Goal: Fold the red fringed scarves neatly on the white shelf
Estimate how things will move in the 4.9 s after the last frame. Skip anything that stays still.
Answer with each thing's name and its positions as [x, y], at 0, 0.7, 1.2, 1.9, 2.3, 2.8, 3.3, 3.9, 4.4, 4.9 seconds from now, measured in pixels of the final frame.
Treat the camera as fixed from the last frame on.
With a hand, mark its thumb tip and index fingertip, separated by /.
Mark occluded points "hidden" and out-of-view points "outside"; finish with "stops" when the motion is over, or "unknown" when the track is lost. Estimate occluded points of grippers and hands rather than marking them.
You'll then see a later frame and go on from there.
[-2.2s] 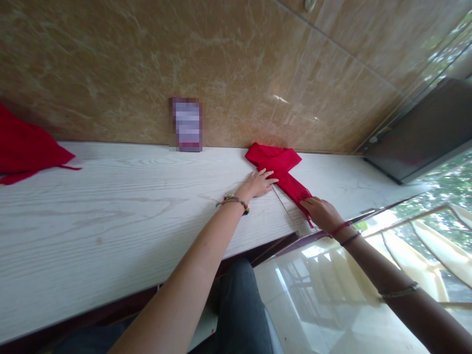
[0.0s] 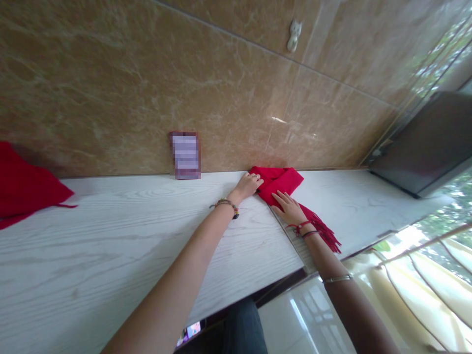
red fringed scarf: [282, 192] [283, 189] [282, 189] [285, 211] stops
red fringed scarf: [29, 184] [29, 184] [29, 184] [29, 184] [29, 184] outside outside [135, 190] [153, 208] [188, 196]
left hand: [257, 185]/[261, 184] [250, 180]/[263, 184] [250, 191]/[263, 188] [173, 223]/[184, 212] outside outside outside outside [84, 218]/[97, 209] [103, 217]/[104, 195]
right hand: [272, 207]/[271, 195] [271, 209]/[270, 195] [272, 207]/[270, 196] [250, 207]/[249, 201] [119, 222]/[114, 222] [54, 201]/[63, 188] [99, 184]/[107, 193] [274, 171]/[270, 181] [188, 219]/[188, 199] [253, 171]/[252, 168]

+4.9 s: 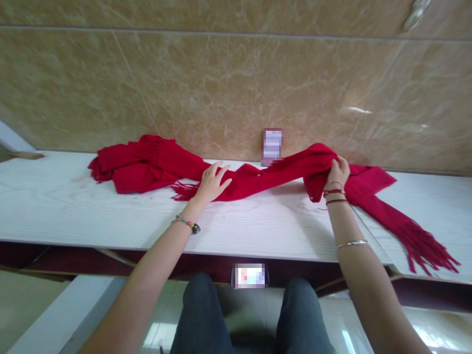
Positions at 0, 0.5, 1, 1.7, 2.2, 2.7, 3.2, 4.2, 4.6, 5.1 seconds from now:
red fringed scarf: [269, 176] [257, 184] [259, 184] [266, 188] [272, 187] [268, 187] [267, 178] [264, 184] stops
left hand: [228, 179]/[228, 167] [232, 185]/[236, 177] [242, 181]/[241, 182] [244, 185]/[249, 183] [250, 193]/[254, 180] [240, 179]/[244, 176] [253, 179]/[255, 177] [259, 196]/[254, 196] [259, 197]/[260, 196] [259, 196]/[258, 198]
right hand: [332, 161]/[331, 158] [280, 178]/[276, 171] [271, 188]/[266, 176] [272, 184]/[269, 178] [283, 172]/[278, 171] [287, 195]/[291, 176] [298, 175]/[294, 159] [269, 194]/[264, 195] [267, 197]/[265, 199] [266, 191]/[265, 194]

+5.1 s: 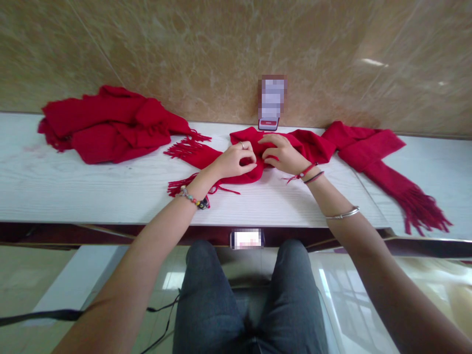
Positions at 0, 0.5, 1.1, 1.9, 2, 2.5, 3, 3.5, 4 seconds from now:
red fringed scarf: [260, 153] [258, 152] [254, 150] [252, 148] [252, 148] [252, 144] [257, 146] [252, 150] [254, 151]
left hand: [255, 164]/[254, 166] [245, 149]/[243, 152] [233, 140]/[232, 144] [219, 133]/[218, 136] [218, 133]/[217, 136] [205, 129]/[204, 132] [204, 132]/[202, 133] [216, 135]/[216, 137] unknown
right hand: [263, 158]/[262, 162] [267, 155]/[264, 158] [272, 151]/[269, 154] [284, 140]/[281, 139] [286, 139]/[284, 140] [302, 129]/[302, 132] [320, 130]/[318, 131] [257, 171]/[254, 167] [258, 169]/[256, 168]

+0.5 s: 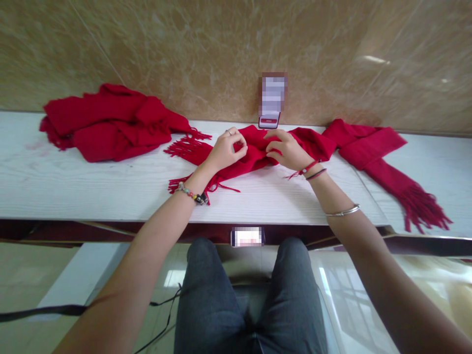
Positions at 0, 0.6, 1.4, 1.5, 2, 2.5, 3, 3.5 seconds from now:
left hand: [245, 147]/[243, 150] [233, 138]/[232, 142] [219, 131]/[218, 134] [218, 131]/[217, 134] [205, 127]/[204, 131] [204, 130]/[202, 131] [216, 133]/[216, 135] unknown
right hand: [267, 153]/[264, 156] [272, 148]/[269, 152] [284, 138]/[282, 137] [286, 137]/[284, 137] [302, 127]/[303, 130] [320, 128]/[318, 129] [257, 168]/[254, 165] [258, 167]/[256, 166]

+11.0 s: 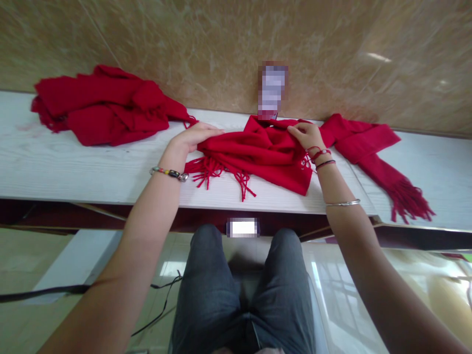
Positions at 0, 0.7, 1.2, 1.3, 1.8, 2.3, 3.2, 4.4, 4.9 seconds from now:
red fringed scarf: [254, 153] [251, 139] [252, 156] [251, 155] [252, 155] [249, 134] [250, 154] [245, 153] [246, 153]
left hand: [224, 134]/[224, 138] [176, 99]/[173, 98] [202, 118]/[206, 133] [204, 115]/[207, 132] [215, 127]/[212, 127] [173, 90]/[172, 100] [211, 136]/[209, 136] [198, 121]/[195, 134] [214, 133]/[215, 134]
right hand: [286, 129]/[289, 137] [315, 105]/[310, 118] [279, 141]/[281, 148] [278, 140]/[278, 147] [278, 141]/[282, 144] [330, 101]/[326, 113] [276, 150]/[281, 152] [279, 138]/[289, 147] [280, 133]/[285, 136]

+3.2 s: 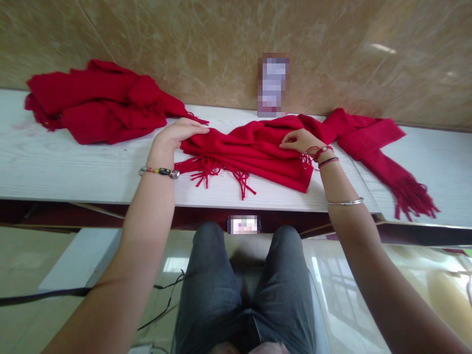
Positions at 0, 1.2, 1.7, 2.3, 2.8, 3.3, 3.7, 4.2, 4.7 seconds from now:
red fringed scarf: [251, 151] [245, 150] [246, 150] [238, 135] [243, 152] [246, 153] [242, 146] [246, 158] [251, 157]
left hand: [210, 133]/[208, 133] [197, 117]/[193, 131] [213, 130]/[214, 131] [173, 102]/[174, 101] [205, 125]/[206, 124] [217, 137]/[220, 130] [193, 109]/[195, 108] [215, 126]/[209, 138] [236, 143]/[238, 142]
right hand: [277, 147]/[282, 149] [280, 134]/[290, 144] [281, 130]/[286, 132] [320, 99]/[312, 110] [289, 135]/[292, 142] [277, 135]/[283, 139] [294, 120]/[298, 125] [288, 147]/[297, 149] [274, 137]/[278, 138]

